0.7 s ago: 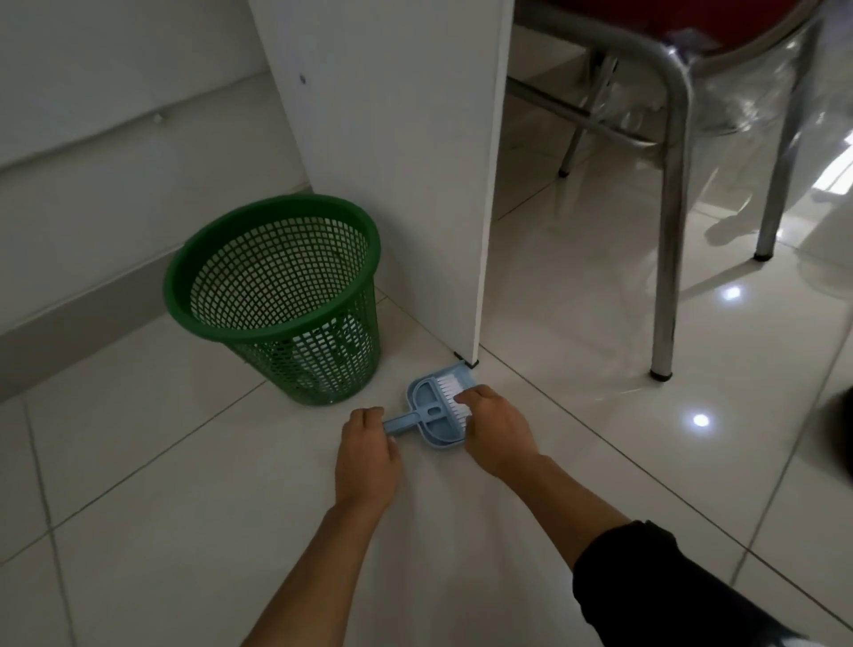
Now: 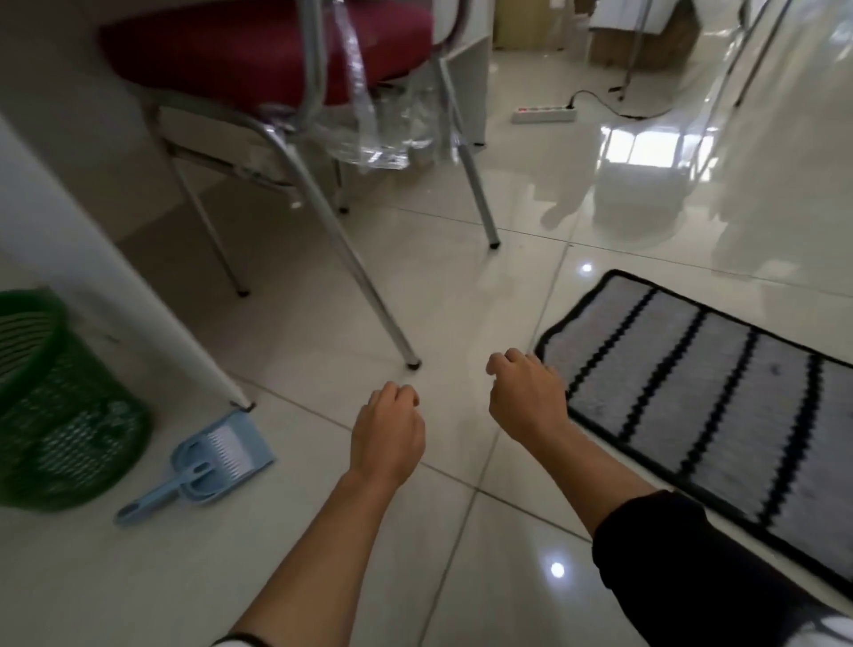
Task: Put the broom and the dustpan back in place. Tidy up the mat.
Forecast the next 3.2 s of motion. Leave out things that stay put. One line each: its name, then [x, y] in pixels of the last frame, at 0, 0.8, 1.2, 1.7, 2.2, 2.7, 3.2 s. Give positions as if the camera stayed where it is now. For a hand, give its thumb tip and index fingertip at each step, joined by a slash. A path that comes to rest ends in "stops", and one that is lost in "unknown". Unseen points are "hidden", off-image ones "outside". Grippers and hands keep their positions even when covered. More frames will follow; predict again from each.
gray mat with black stripes: [733, 407] [773, 412] [765, 412] [764, 412] [790, 428] [824, 494] [824, 496]
left hand: [411, 405]/[414, 395] [570, 405]/[559, 372] [575, 403]/[565, 366] [571, 404]/[553, 364] [595, 451]/[601, 426] [599, 520]/[605, 477] [597, 514]/[606, 474]
right hand: [507, 379]/[492, 365] [649, 430]/[653, 398] [666, 452]/[664, 416] [665, 452]/[664, 415] [730, 500]/[746, 466] [759, 578]/[786, 535] [761, 580]/[785, 538]

